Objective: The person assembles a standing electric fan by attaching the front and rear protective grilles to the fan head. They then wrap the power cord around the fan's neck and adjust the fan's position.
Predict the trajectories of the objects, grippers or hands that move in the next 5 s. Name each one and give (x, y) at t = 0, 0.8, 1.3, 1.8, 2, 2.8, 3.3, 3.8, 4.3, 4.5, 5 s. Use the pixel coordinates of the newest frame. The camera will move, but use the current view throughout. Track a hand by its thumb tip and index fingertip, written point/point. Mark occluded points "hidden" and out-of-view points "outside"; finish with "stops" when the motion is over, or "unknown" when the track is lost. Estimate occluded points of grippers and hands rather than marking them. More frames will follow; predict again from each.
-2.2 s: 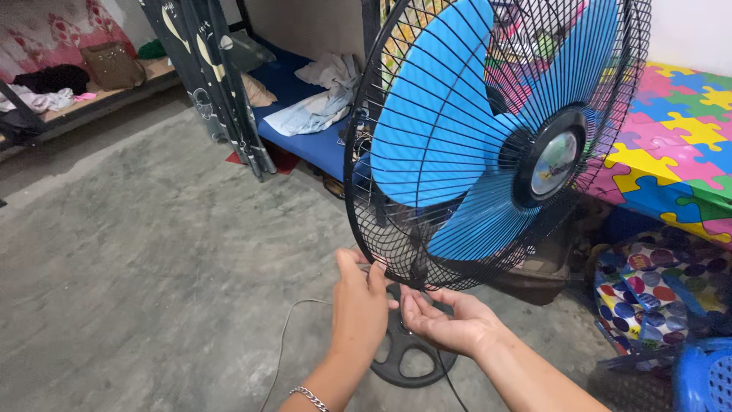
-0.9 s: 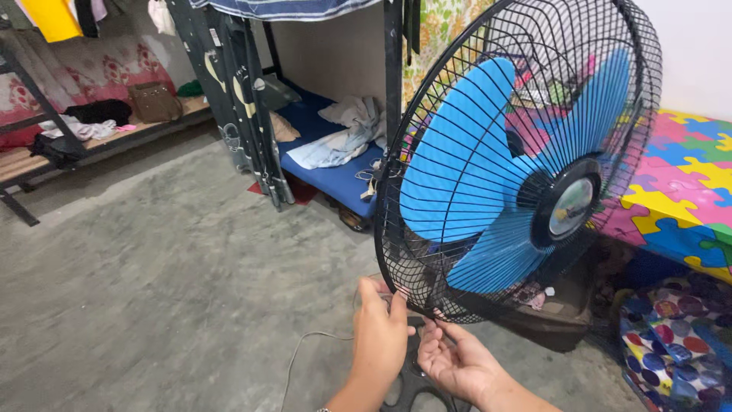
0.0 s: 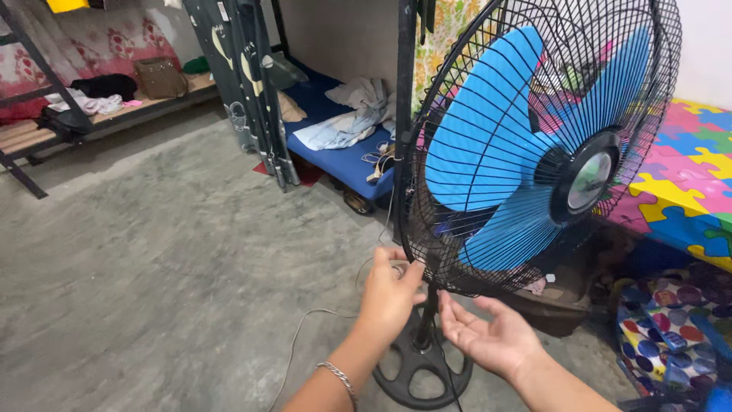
black standing fan with blue blades: (532, 172) (533, 175) (527, 172) (537, 178) (538, 176) (530, 155) stops
left hand: (419, 262)/(406, 258) (415, 267)/(401, 264) (419, 271)/(405, 266) (414, 275)/(402, 262) (377, 238)/(360, 208) (499, 97)/(450, 32) (373, 130)/(367, 122) (396, 189)/(406, 193) (381, 154)/(393, 157) (378, 145)/(380, 156) (422, 165)/(434, 170)
right hand: (476, 298)/(445, 297) (484, 284)/(433, 296) (486, 282)/(440, 298) (520, 292)/(493, 303) (660, 247)/(648, 249) outside outside (475, 322)/(465, 318) (400, 310)/(404, 309) (399, 295)/(403, 295) (459, 264)/(472, 267)

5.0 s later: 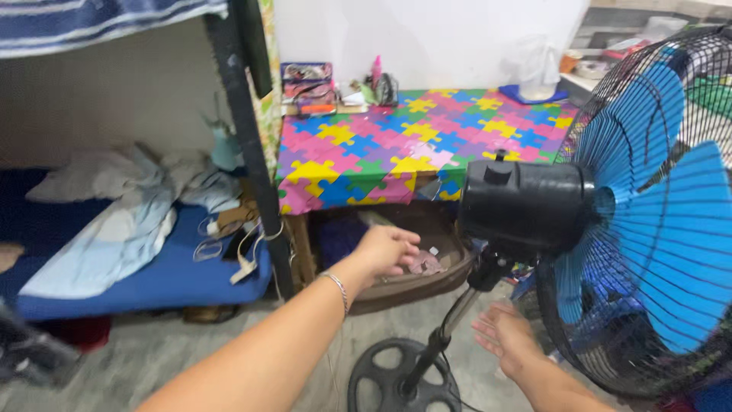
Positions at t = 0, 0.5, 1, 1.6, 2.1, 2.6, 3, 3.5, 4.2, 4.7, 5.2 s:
black power cord: (446, 343) (446, 343) (446, 343) (446, 343) (512, 336) (499, 372) outside (665, 385) (578, 285) (521, 232) (530, 280)
left hand: (410, 245)/(420, 242) (468, 250)/(478, 248) (497, 290)/(522, 294) (516, 289)/(529, 298) (524, 278)/(519, 288) (462, 241)/(458, 259) (478, 256)/(484, 273) (520, 110)/(545, 108) (527, 121)/(537, 121) (520, 137)/(518, 138) (510, 160)/(529, 162)
right hand: (491, 314)/(491, 305) (494, 260)/(519, 277) (495, 262)/(520, 274) (476, 285)/(494, 292) (477, 258)/(489, 263) (427, 291)/(429, 299) (581, 397)/(580, 410) (565, 123)/(559, 153) (479, 146)/(499, 149) (433, 157)/(456, 156) (476, 210)/(460, 223)

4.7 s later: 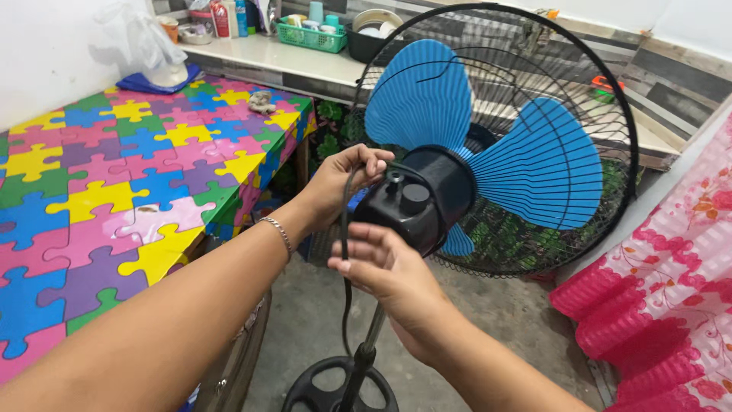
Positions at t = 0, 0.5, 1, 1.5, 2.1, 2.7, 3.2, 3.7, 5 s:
black power cord: (345, 235) (359, 266) (398, 293) (452, 320) (634, 224) (586, 194) (405, 244) (332, 264) (465, 319)
left hand: (378, 169)/(372, 171) (366, 194)/(388, 186) (383, 203)/(380, 186) (381, 208)/(381, 196) (364, 160)/(360, 141) (470, 108)/(472, 111) (414, 132)/(406, 145) (350, 162)/(363, 178) (362, 220)/(365, 216)
right hand: (348, 262)/(349, 235) (364, 261)/(356, 286) (393, 295)/(394, 298) (513, 404)/(520, 401) (620, 216)/(620, 194) (538, 156)/(518, 154) (398, 229)/(375, 239) (330, 264)/(318, 276) (559, 399)/(567, 401)

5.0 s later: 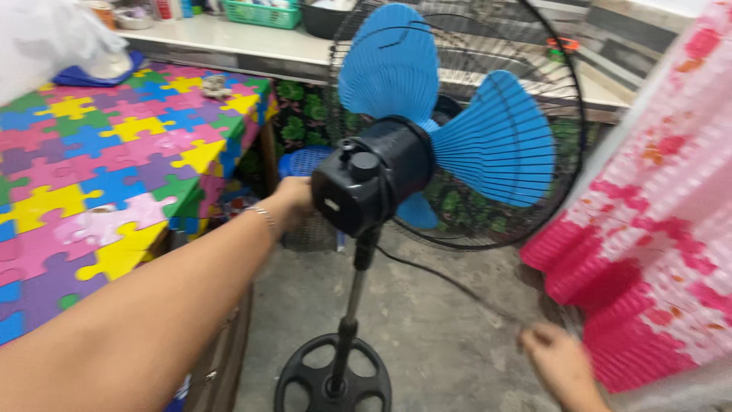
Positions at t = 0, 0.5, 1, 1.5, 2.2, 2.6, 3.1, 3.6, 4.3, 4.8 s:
black power cord: (429, 271) (475, 176) (423, 136) (390, 134) (399, 165) (408, 180) (404, 183) (418, 192) (475, 303) (495, 334)
left hand: (328, 191)/(331, 188) (321, 123)/(321, 137) outside (377, 28)/(389, 47) outside (120, 44)/(135, 58) (248, 1)/(233, 1) (162, 37)/(182, 69) (263, 123)/(270, 140) (255, 112)/(222, 82)
right hand: (519, 335)/(526, 336) (543, 121)/(533, 124) (392, 54)/(384, 56) outside/(360, 34) outside/(378, 1) outside/(431, 5) outside/(433, 15) outside/(443, 22) outside/(438, 17) outside/(422, 35)

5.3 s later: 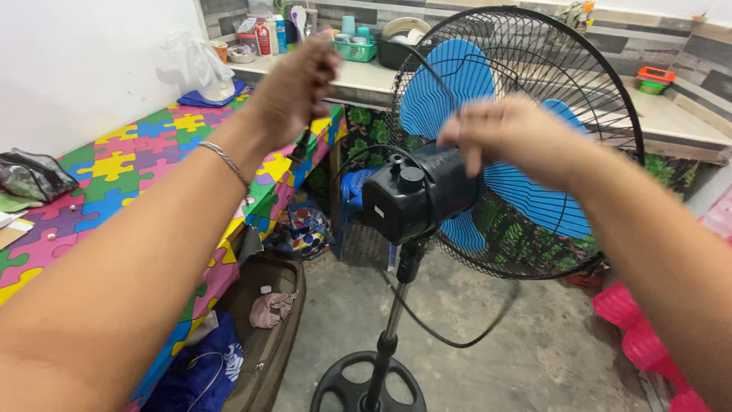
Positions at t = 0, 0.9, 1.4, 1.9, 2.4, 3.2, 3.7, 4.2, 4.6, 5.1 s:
black power cord: (475, 320) (405, 194) (409, 194) (379, 174) (347, 192) (413, 199) (427, 194) (407, 178) (399, 178) (366, 178)
left hand: (323, 35)/(321, 66) (312, 178)/(305, 175) (389, 145)/(395, 150) (361, 137)/(365, 145) (310, 206)/(316, 220) (360, 209)/(372, 215) (387, 185)/(397, 191) (373, 189)/(376, 191) (372, 189)/(372, 197) (361, 175)/(362, 162)
right hand: (447, 131)/(441, 144) (421, 124)/(426, 122) (395, 150)/(397, 138) (409, 164)/(405, 157) (413, 182)/(404, 160) (426, 201)/(423, 176) (435, 208)/(433, 175) (422, 194)/(407, 159) (414, 180)/(400, 157) (414, 180)/(395, 163)

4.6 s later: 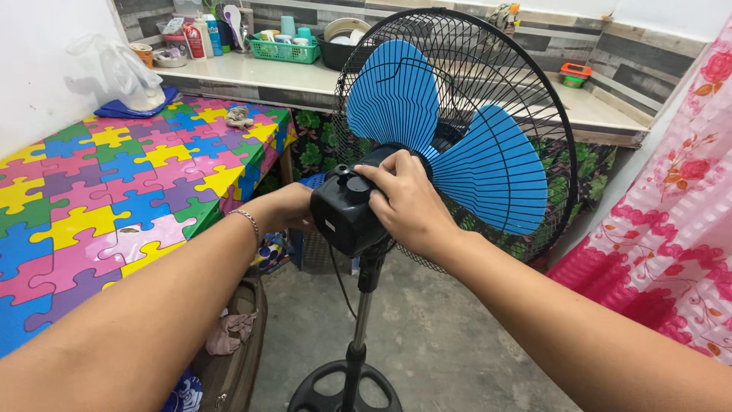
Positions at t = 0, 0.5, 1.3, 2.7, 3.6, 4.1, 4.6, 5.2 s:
black power cord: (360, 189) (324, 192) (317, 232) (355, 223) (396, 208) (394, 215) (413, 298) (416, 201)
left hand: (332, 200)/(333, 209) (319, 187)/(318, 172) (328, 245)/(324, 243) (425, 226)/(432, 226) (401, 205)/(412, 204) (400, 216)/(412, 215) (251, 262)/(247, 253) (331, 246)/(308, 215)
right hand: (377, 194)/(360, 169) (377, 193)/(355, 175) (384, 194)/(341, 169) (386, 202)/(364, 166) (542, 223)/(527, 223) (486, 269)/(464, 276) (548, 240)/(545, 225) (372, 228)/(391, 203)

